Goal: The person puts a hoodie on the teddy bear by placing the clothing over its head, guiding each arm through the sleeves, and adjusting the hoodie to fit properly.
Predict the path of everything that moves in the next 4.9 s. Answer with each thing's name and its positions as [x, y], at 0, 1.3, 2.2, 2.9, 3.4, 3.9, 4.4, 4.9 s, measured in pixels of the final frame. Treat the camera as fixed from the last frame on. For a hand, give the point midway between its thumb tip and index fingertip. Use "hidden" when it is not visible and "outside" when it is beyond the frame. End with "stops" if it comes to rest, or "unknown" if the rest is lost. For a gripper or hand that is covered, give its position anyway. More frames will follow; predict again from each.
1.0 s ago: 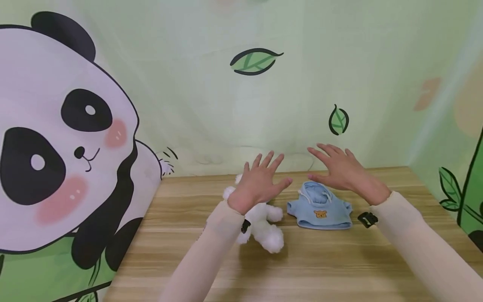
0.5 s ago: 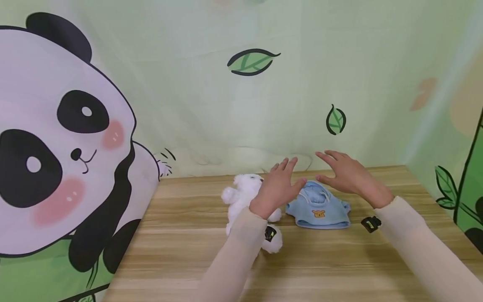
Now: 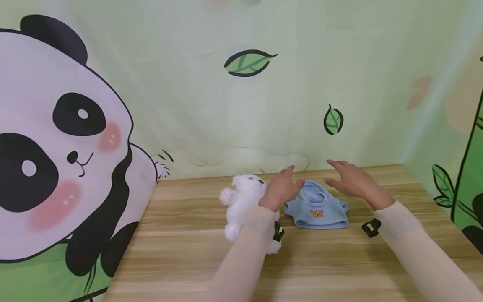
light blue toy hoodie: [317, 208] [317, 208] [320, 211] [320, 200] [316, 187] [295, 181] [270, 183] [257, 183]
left hand: [291, 170] [291, 197] [295, 198] [294, 188] [288, 175] [269, 169] [247, 172] [236, 171]
right hand: [316, 169] [318, 193] [319, 195] [322, 184] [320, 173] [303, 170] [281, 171] [271, 172]

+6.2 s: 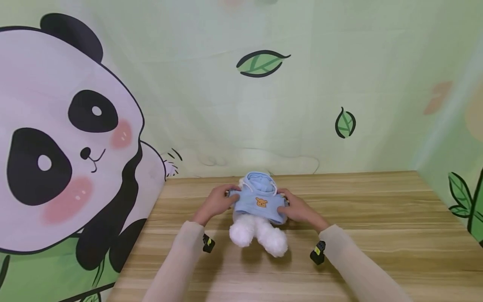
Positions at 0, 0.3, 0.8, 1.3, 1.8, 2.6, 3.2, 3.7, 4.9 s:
light blue toy hoodie: [260, 198] [257, 198] [266, 198] [284, 199] [289, 201] [287, 199] [284, 195] [286, 199] [291, 177]
white teddy bear: [257, 224] [255, 224] [265, 226] [291, 227] [296, 229] [297, 224] stops
left hand: [238, 190] [236, 191] [243, 193] [259, 197] [262, 198] [271, 210] [269, 204] [268, 197] [275, 170]
right hand: [272, 196] [269, 195] [279, 193] [296, 192] [302, 192] [300, 194] [288, 202] [289, 196] [291, 169]

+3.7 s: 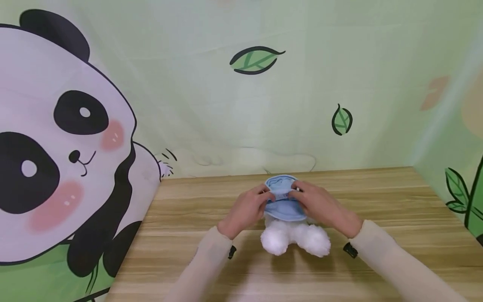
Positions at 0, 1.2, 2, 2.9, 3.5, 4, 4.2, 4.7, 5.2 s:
light blue toy hoodie: [283, 199] [288, 177] [289, 161] [287, 171] [287, 174] [285, 175] [283, 176] [282, 176] [282, 182]
white teddy bear: [291, 230] [291, 230] [291, 230] [291, 230] [297, 225] [289, 220] [288, 220] stops
left hand: [265, 197] [272, 169] [273, 163] [275, 168] [280, 183] [273, 187] [271, 188] [272, 189] [271, 194]
right hand: [286, 195] [288, 168] [293, 160] [289, 170] [294, 182] [287, 186] [287, 186] [286, 187] [285, 194]

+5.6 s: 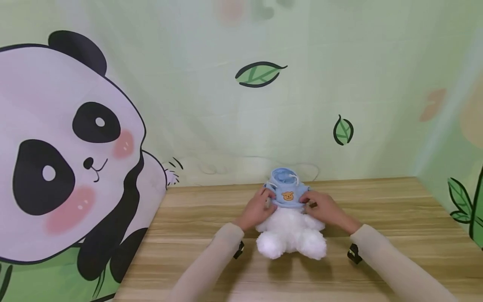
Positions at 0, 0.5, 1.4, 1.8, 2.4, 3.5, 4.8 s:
light blue toy hoodie: [287, 189] [285, 188] [284, 190] [283, 191] [282, 193] [285, 194] [286, 201]
left hand: [270, 199] [265, 198] [269, 197] [270, 197] [268, 198] [272, 202] [276, 214]
right hand: [296, 201] [298, 198] [293, 197] [290, 195] [290, 197] [293, 202] [290, 215]

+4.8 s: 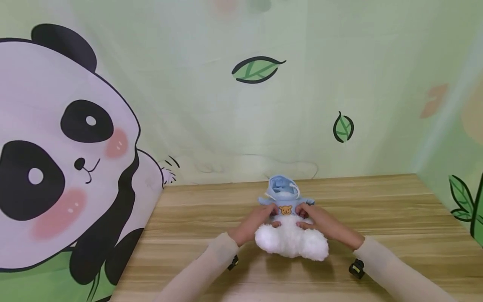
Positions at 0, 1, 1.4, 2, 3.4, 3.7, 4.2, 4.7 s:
light blue toy hoodie: [285, 200] [286, 203] [286, 202] [285, 201] [288, 192] [293, 187] [289, 184] [294, 197]
white teddy bear: [290, 233] [288, 230] [288, 228] [287, 227] [285, 229] [284, 225] [286, 226] [288, 228]
left hand: [275, 213] [275, 214] [273, 213] [273, 214] [263, 207] [260, 206] [266, 201] [273, 203]
right hand: [289, 215] [288, 215] [289, 213] [288, 213] [284, 211] [284, 206] [287, 201] [294, 204]

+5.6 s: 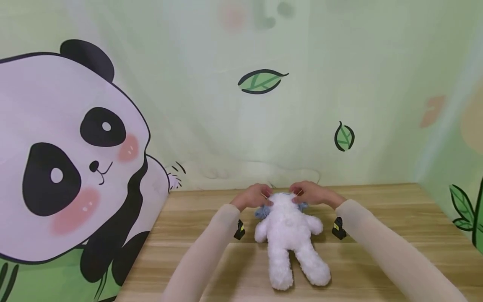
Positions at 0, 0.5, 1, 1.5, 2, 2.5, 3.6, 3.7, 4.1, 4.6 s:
light blue toy hoodie: [266, 211] [282, 202] [285, 202] [286, 202] [286, 206] [288, 209] [288, 211] [288, 211] [285, 208] [288, 203]
white teddy bear: [288, 232] [288, 232] [288, 232] [288, 232] [290, 241] [291, 243] [292, 244] [292, 244] [292, 237] [289, 233]
left hand: [269, 195] [269, 201] [272, 199] [273, 197] [275, 215] [278, 221] [278, 225] [278, 224] [278, 219] [277, 216]
right hand: [284, 192] [284, 199] [288, 198] [288, 199] [288, 210] [289, 222] [293, 228] [294, 228] [295, 221] [291, 216]

